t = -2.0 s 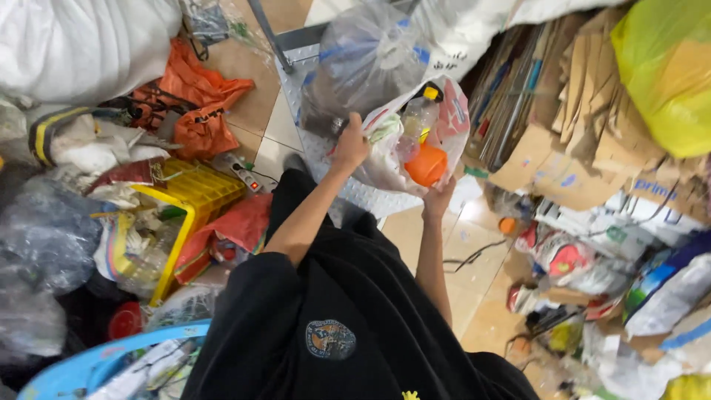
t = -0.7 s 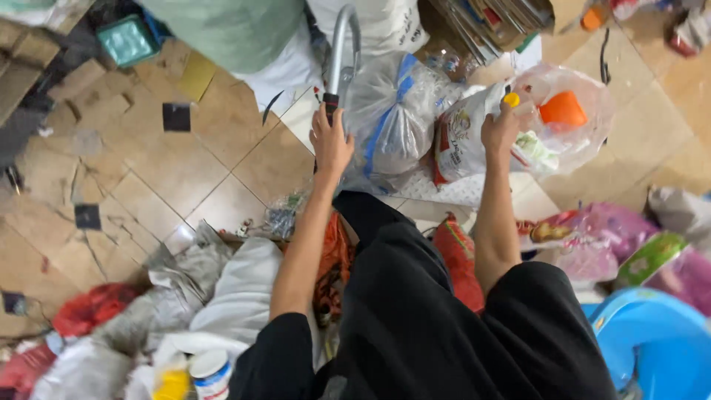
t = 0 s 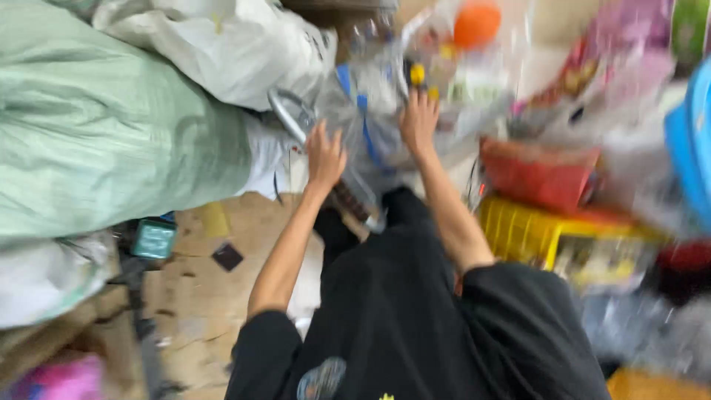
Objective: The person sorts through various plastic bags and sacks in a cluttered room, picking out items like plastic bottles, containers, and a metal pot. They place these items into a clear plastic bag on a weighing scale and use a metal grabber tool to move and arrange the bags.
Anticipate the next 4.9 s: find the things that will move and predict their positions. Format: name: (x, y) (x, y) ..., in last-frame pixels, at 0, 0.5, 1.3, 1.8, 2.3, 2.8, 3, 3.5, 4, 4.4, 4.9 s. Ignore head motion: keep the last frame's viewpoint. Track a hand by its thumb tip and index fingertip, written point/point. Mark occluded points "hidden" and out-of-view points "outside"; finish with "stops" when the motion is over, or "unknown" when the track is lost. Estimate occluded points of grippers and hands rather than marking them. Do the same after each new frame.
open white plastic bag of bottles and containers: (458, 56) (447, 61) (451, 50) (469, 39) (497, 13) outside outside outside outside outside outside
metal platform trolley: (383, 139) (400, 139) (400, 139) (415, 129) (442, 115) (480, 96) (494, 78) (525, 23) outside outside outside
clear tied bag with blue stripe: (372, 117) (372, 117) (372, 117) (372, 117) (415, 105) (464, 96) (468, 76) (501, 18) outside outside outside
left hand: (344, 149)/(339, 128) (382, 106)/(407, 88) (386, 112)/(421, 90) (395, 108)/(433, 74) (419, 102)/(437, 86) (473, 92)/(490, 72) (487, 66)/(506, 35) outside outside outside outside
right hand: (408, 111)/(414, 90) (387, 125)/(409, 93) (310, 162)/(338, 126) (338, 150)/(364, 116) (382, 146)/(391, 143) (454, 141)/(463, 137) (458, 115)/(470, 111) (499, 41)/(514, 36) outside outside outside

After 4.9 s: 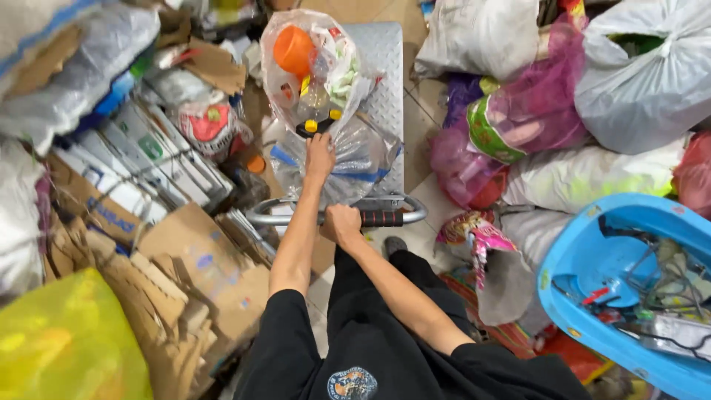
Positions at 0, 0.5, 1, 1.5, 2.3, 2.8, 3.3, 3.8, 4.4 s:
open white plastic bag of bottles and containers: (313, 76) outside outside outside hidden hidden outside outside outside
metal platform trolley: (361, 133) (351, 57) (363, 2) outside outside outside outside outside outside
clear tied bag with blue stripe: (339, 161) (324, 84) (335, 29) outside outside outside outside outside outside
left hand: (333, 142)/(331, 135) (320, 62)/(321, 50) outside outside outside outside outside outside outside
right hand: (328, 220)/(332, 218) (307, 133)/(314, 130) (317, 63)/(321, 65) outside outside outside outside outside outside

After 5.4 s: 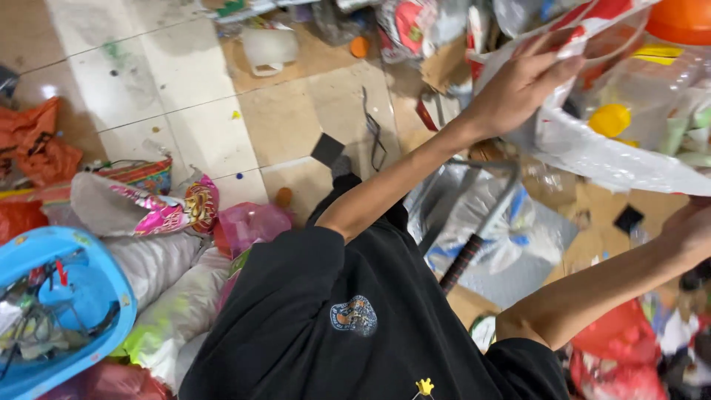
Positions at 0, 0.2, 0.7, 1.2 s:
open white plastic bag of bottles and containers: (617, 94) (544, 35) (302, 7) outside
left hand: (574, 73)/(579, 71) (431, 47)/(444, 34) (235, 57)/(238, 43) outside
right hand: outside/(691, 176) (659, 87)/(645, 93) outside outside

